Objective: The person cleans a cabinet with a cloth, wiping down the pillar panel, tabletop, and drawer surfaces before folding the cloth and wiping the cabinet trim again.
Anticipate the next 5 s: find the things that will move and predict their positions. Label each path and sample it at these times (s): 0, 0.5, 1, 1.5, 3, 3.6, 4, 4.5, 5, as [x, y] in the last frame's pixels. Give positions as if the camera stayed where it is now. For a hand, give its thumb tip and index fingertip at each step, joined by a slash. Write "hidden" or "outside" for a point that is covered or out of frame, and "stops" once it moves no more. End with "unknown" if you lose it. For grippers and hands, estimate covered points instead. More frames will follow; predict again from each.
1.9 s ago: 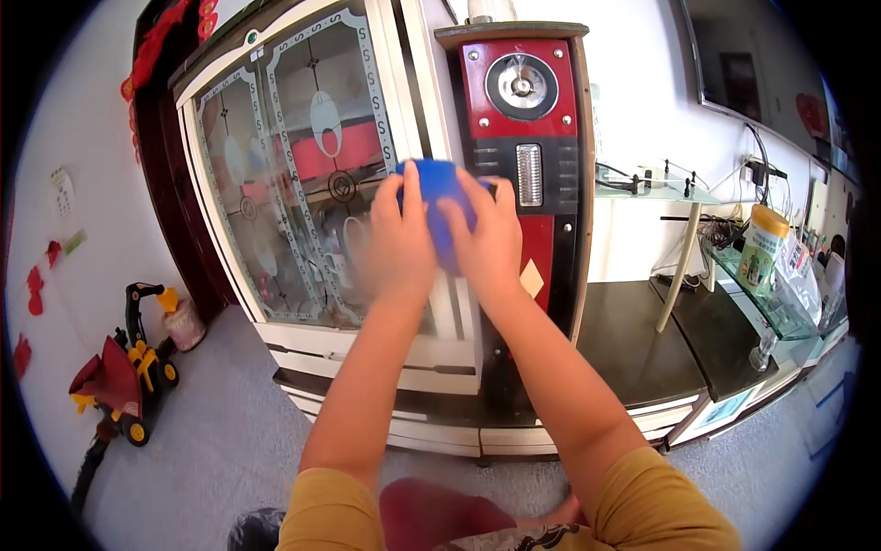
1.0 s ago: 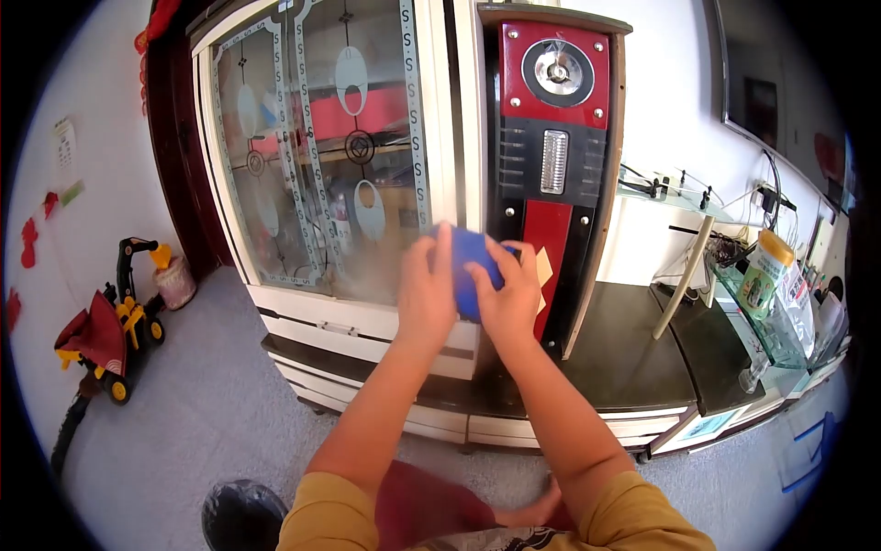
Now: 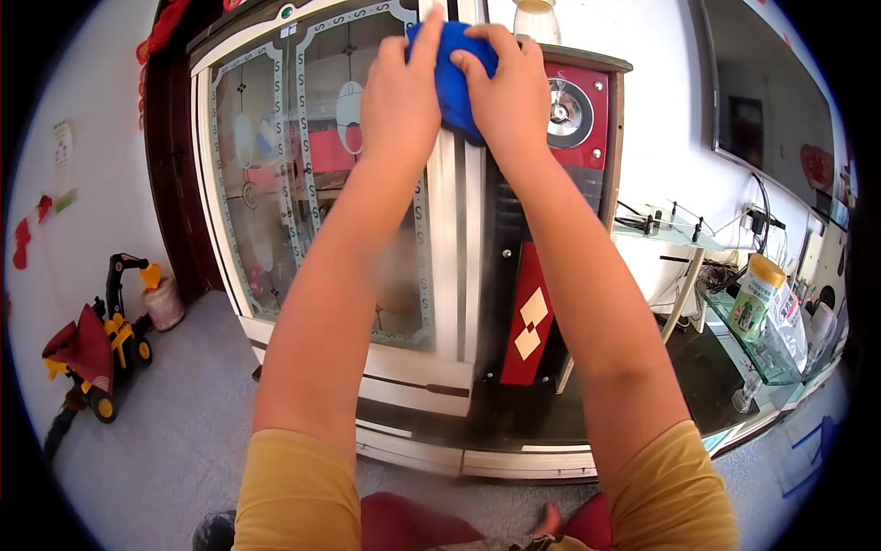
blue cloth: [460, 74] [458, 253] [456, 345] [455, 302] [453, 403] [456, 382] [454, 403] [456, 414] [455, 388]
left hand: [422, 68]/[431, 22] [434, 262]/[443, 214] [450, 351]/[438, 317] [443, 308]/[442, 266] [456, 404]/[431, 391] [447, 389]/[441, 360] [443, 410]/[440, 385] [446, 417]/[440, 392] [442, 395]/[446, 371]
right hand: [459, 55]/[473, 38] [465, 250]/[477, 230] [465, 348]/[472, 334] [466, 301]/[468, 286] [461, 403]/[460, 393] [465, 384]/[464, 373] [464, 406]/[463, 397] [464, 411]/[467, 399] [463, 391]/[468, 381]

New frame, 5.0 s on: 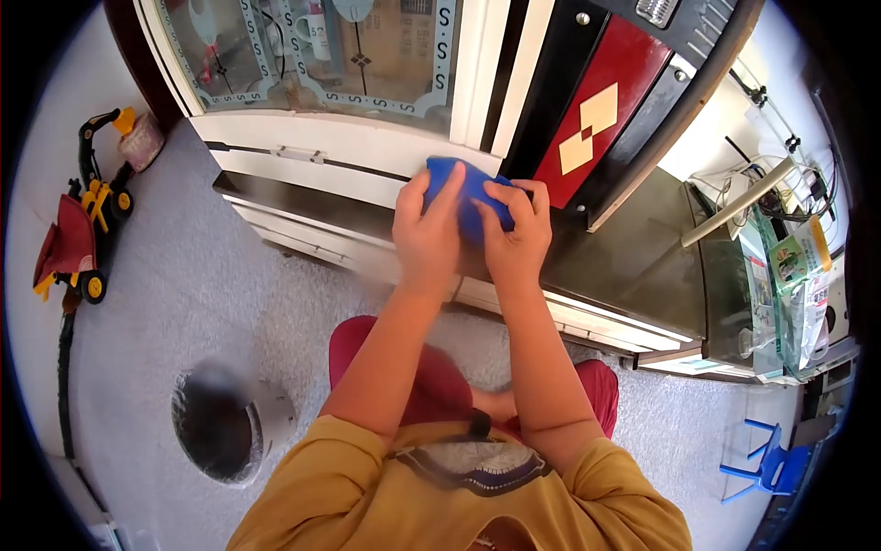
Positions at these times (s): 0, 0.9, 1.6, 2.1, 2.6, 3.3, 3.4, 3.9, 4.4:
blue cloth: [468, 194] [458, 249] [435, 180] [422, 198] [427, 207] [353, 160] [350, 157] [356, 183] [383, 194]
left hand: [447, 201]/[458, 168] [436, 230]/[437, 205] [416, 190]/[419, 154] [413, 204]/[409, 171] [417, 217]/[422, 183] [341, 169]/[336, 133] [340, 168]/[337, 135] [354, 194]/[351, 163] [377, 201]/[374, 167]
right hand: [478, 201]/[490, 187] [463, 234]/[469, 219] [449, 198]/[446, 172] [439, 206]/[441, 180] [446, 220]/[442, 200] [373, 178]/[365, 144] [368, 176]/[360, 146] [379, 212]/[376, 178] [402, 214]/[397, 186]

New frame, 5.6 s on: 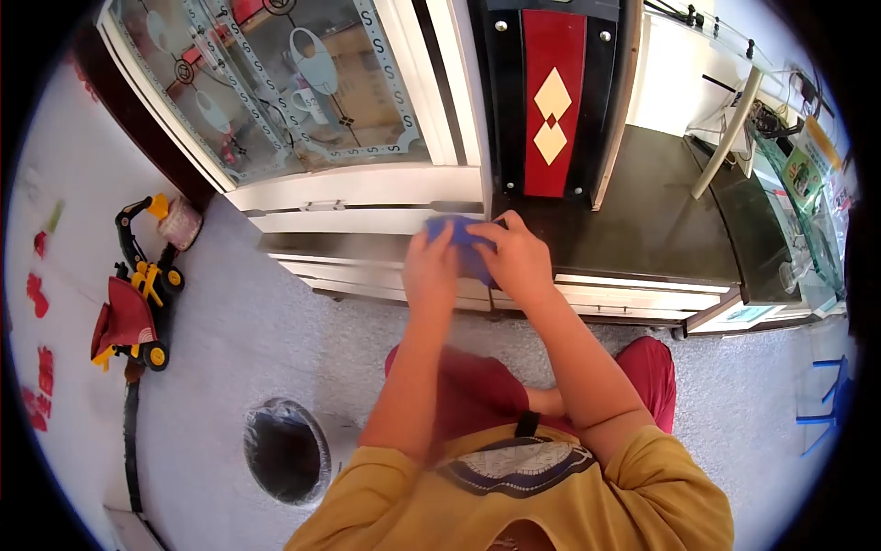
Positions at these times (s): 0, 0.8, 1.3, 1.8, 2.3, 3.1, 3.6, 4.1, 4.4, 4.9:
blue cloth: [463, 244] [380, 195] [327, 187] [376, 182] [263, 194] [256, 222] [326, 227] [446, 234] [380, 232] [277, 231]
left hand: [450, 248]/[446, 221] [396, 202]/[364, 177] [347, 189]/[317, 172] [392, 188]/[364, 167] [274, 194]/[254, 189] [261, 216]/[248, 223] [339, 229]/[324, 240] [455, 243]/[430, 239] [392, 237]/[368, 236] [285, 233]/[274, 239]
right hand: [485, 246]/[476, 230] [487, 230]/[474, 210] [482, 236]/[472, 227] [485, 236]/[474, 230] stops

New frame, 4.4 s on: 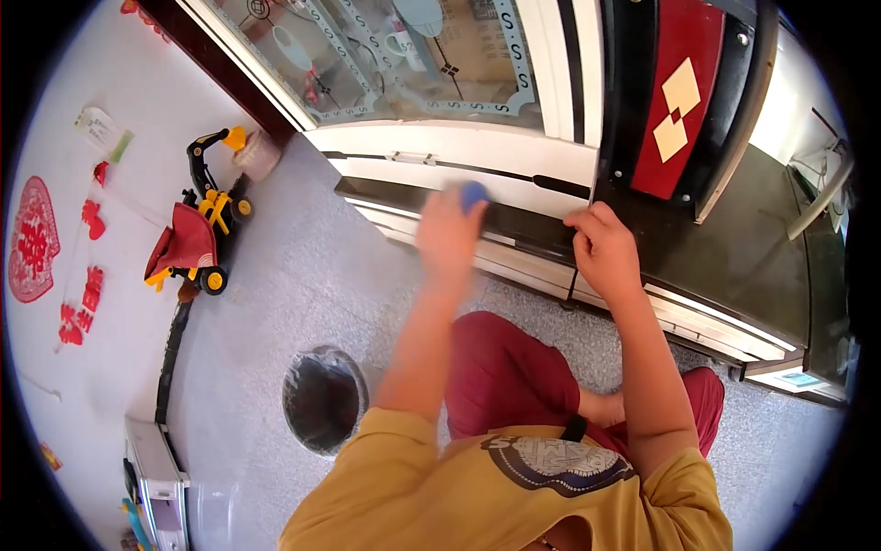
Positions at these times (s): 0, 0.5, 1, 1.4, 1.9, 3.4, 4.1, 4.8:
blue cloth: [471, 196] [357, 176] [444, 189] [543, 211] [416, 179] [721, 108] [689, 172] [666, 184]
left hand: [483, 204]/[457, 197] [366, 179]/[352, 184] [454, 196]/[433, 194] [550, 217]/[526, 209] [428, 179]/[404, 183] [641, 215]/[627, 167] stops
right hand: [581, 231]/[572, 223] [577, 229]/[570, 220] [576, 231]/[573, 223] [577, 234]/[574, 225] [577, 233]/[573, 225] [716, 144]/[712, 108] [703, 206]/[693, 170] [668, 214]/[658, 187]

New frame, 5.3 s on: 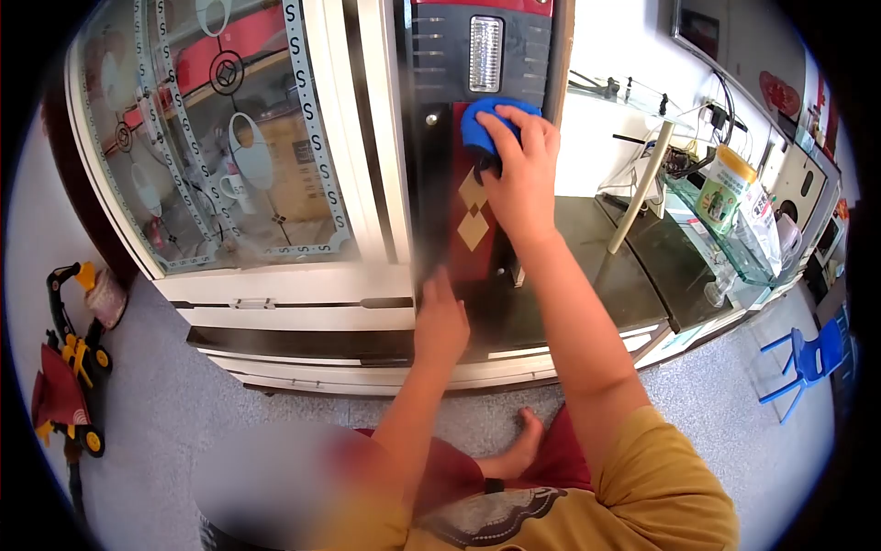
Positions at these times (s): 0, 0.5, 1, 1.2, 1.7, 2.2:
blue cloth: [493, 127] [506, 142] [501, 212] [500, 137] [452, 229] [438, 74]
left hand: [460, 303]/[438, 267] [460, 303]/[439, 267] [462, 303]/[442, 267] [461, 302]/[440, 266] [461, 304]/[439, 268] [460, 304]/[454, 283]
right hand: [495, 164]/[483, 119] [516, 176]/[499, 132] [506, 238]/[496, 204] [507, 170]/[500, 127] [462, 248]/[446, 222] [452, 110]/[423, 77]

